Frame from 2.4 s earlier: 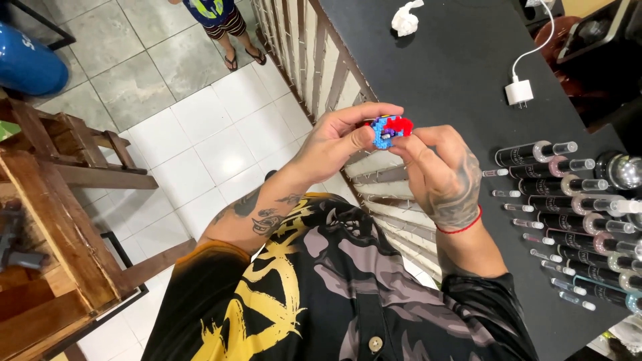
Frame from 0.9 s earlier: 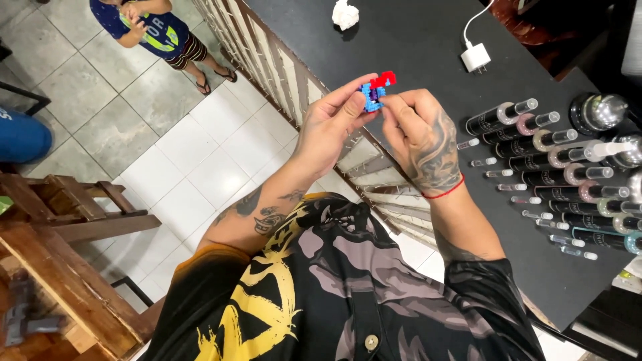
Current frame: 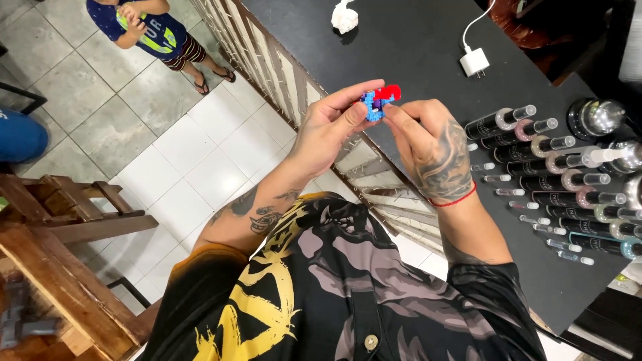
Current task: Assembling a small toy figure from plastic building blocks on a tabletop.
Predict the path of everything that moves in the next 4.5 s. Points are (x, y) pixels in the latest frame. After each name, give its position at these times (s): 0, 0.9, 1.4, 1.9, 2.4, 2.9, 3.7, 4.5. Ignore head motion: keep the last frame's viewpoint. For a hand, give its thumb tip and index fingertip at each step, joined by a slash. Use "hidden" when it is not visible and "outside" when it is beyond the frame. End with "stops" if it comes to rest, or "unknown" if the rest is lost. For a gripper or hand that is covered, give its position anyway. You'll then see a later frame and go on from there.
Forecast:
blue and red block toy figure: (378, 102) (375, 119) (371, 132) (370, 115) (356, 115) (352, 121) (357, 122) (350, 122)
left hand: (366, 103)/(379, 81) (355, 114)/(382, 95) (356, 133)/(376, 107) (355, 116)/(373, 97) (340, 113)/(359, 96) (341, 122)/(354, 99) (343, 123)/(358, 103) (338, 123)/(351, 100)
right hand: (391, 117)/(385, 110) (399, 136)/(403, 126) (382, 145)/(386, 142) (389, 124)/(387, 124) (367, 123)/(366, 120) (357, 134)/(356, 129) (364, 135)/(360, 136) (357, 130)/(357, 131)

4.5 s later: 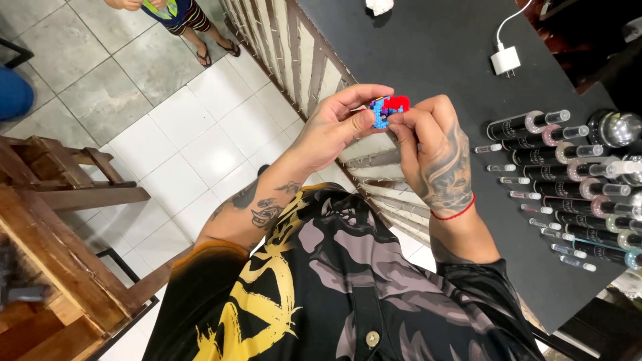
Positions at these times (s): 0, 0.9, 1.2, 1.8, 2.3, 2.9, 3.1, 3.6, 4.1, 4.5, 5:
blue and red block toy figure: (387, 110) (399, 118) (407, 124) (422, 128) (338, 84) (297, 57) (306, 55) (377, 125) (498, 227) (504, 223) (522, 217)
teal spray bottle with black label: (607, 254) (607, 254) (607, 254) (607, 254) (607, 254) (607, 254) (607, 254) (607, 254) (591, 255) (628, 252) (604, 259)
left hand: (375, 111)/(388, 88) (392, 128)/(404, 93) (404, 137)/(414, 100) (418, 142)/(425, 105) (327, 88)/(333, 75) (284, 52)/(297, 50) (294, 49)/(307, 46) (367, 115)/(385, 109) (490, 221)/(505, 214) (499, 221)/(509, 210) (516, 218)/(526, 201)
right hand: (395, 119)/(395, 121) (397, 130)/(412, 116) (413, 130)/(424, 117) (425, 134)/(438, 114) outside outside outside (457, 216)/(456, 211) (563, 261)/(592, 251) (603, 251)/(613, 251) (579, 262)/(600, 244)

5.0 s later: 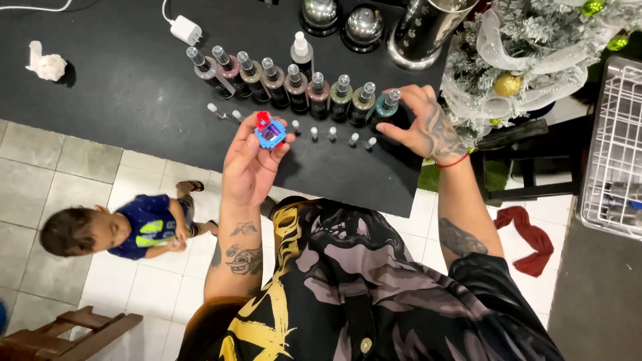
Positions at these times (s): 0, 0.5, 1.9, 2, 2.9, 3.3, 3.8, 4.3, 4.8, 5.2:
blue and red block toy figure: (269, 131) (181, 133) (124, 139) (105, 142) outside outside outside outside outside outside
tiny red block: hidden hidden hidden hidden (75, 91) (74, 88) (72, 85) outside hidden hidden
left hand: (255, 138)/(264, 116) (168, 143)/(171, 121) (107, 156)/(108, 129) (89, 158)/(92, 132) outside outside/(0, 81) outside outside outside outside
right hand: (379, 125)/(382, 97) (435, 29)/outside unknown

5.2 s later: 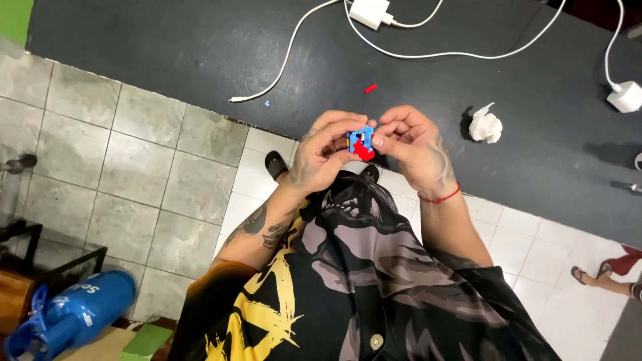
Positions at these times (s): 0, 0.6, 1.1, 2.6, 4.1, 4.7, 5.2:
blue and red block toy figure: (361, 143) (349, 156) (338, 152) (292, 122) (363, 108) (367, 138) (370, 139)
long red block: (370, 88) (370, 88) (370, 88) (386, 95) (389, 121) (383, 128) (382, 133)
left hand: (365, 154)/(364, 124) (348, 162)/(349, 138) (339, 162)/(336, 136) (285, 134)/(291, 103) (367, 127)/(366, 87) (368, 150)/(369, 117) (370, 151)/(369, 118)
right hand: (369, 139)/(380, 119) (350, 149)/(348, 131) (350, 145)/(352, 123) (393, 97)/(392, 97) (390, 126)/(394, 115) (383, 134)/(391, 124) (381, 138)/(387, 130)

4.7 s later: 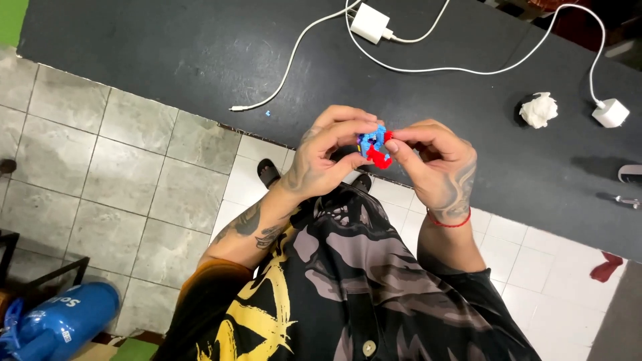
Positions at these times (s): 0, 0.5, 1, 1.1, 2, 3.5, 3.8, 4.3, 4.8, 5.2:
blue and red block toy figure: (374, 146) (376, 148) (366, 129) (370, 132) (366, 137) (363, 128) (364, 131) (367, 143) (371, 153) (371, 154)
long red block: (388, 136) (388, 141) (391, 133) (386, 132) (384, 135) (405, 134) (407, 141) hidden hidden hidden
left hand: (375, 158)/(376, 125) (376, 159)/(376, 126) (367, 149)/(367, 108) (369, 150)/(368, 110) (366, 155)/(358, 115) (359, 147)/(364, 104) (364, 152)/(363, 106) (364, 158)/(356, 125) (370, 165)/(368, 140) (373, 167)/(370, 146)
right hand: (388, 143)/(396, 133) (386, 146)/(392, 138) (391, 139)/(396, 126) (387, 139)/(394, 124) (386, 141)/(392, 133) (409, 134)/(406, 125) (408, 140)/(408, 136) (395, 155)/(395, 153) (379, 152)/(390, 145) (380, 151)/(388, 145)

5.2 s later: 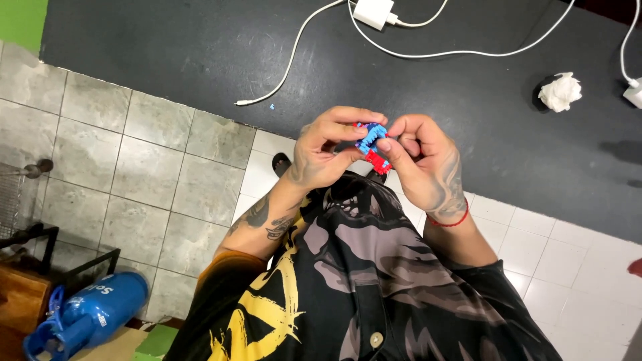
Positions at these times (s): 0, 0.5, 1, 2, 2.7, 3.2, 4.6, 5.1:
blue and red block toy figure: (372, 143) (367, 141) (373, 180) (383, 161) (387, 150) (384, 146) (371, 147) (366, 152)
left hand: (373, 157)/(368, 135) (369, 152)/(361, 130) (368, 180)/(364, 189) (384, 173)/(377, 152) (385, 170)/(378, 134) (386, 160)/(379, 135) (374, 154)/(361, 138) (367, 162)/(358, 139)
right hand: (383, 140)/(391, 134) (380, 140)/(388, 134) (382, 168)/(388, 159) (392, 158)/(395, 141) (396, 147)/(392, 137) (390, 144)/(391, 130) (389, 143)/(389, 134) (379, 151)/(380, 141)

